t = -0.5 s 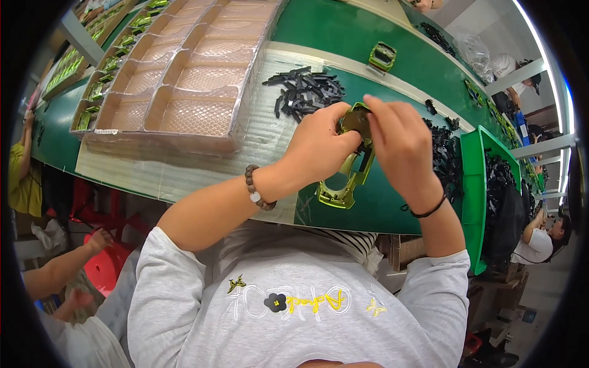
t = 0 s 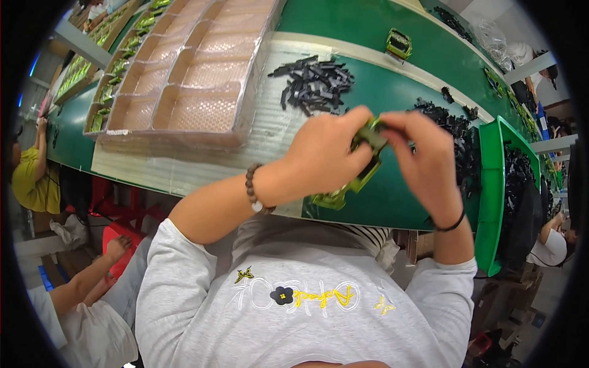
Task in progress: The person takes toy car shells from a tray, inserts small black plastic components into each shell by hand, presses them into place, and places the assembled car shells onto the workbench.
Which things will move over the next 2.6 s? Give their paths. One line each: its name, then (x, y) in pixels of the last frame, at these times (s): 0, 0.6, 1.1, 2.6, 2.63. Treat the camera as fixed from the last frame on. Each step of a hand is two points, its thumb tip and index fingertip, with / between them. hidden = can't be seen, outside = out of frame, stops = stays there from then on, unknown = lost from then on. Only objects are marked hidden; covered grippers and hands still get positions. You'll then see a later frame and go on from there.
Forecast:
green toy car shell: (353, 164) (383, 172) (417, 35) (396, 11) (396, 11)
green toy car shell: (399, 44) (410, 44) outside (355, 94) (353, 92)
left hand: (366, 142)/(364, 128) (398, 41)/(377, 42) outside (342, 56)/(353, 71) (342, 58)/(352, 69)
right hand: (391, 132)/(388, 117) (409, 163)/(409, 150) (440, 42)/(441, 41) (356, 85)/(356, 83) (356, 85)/(355, 83)

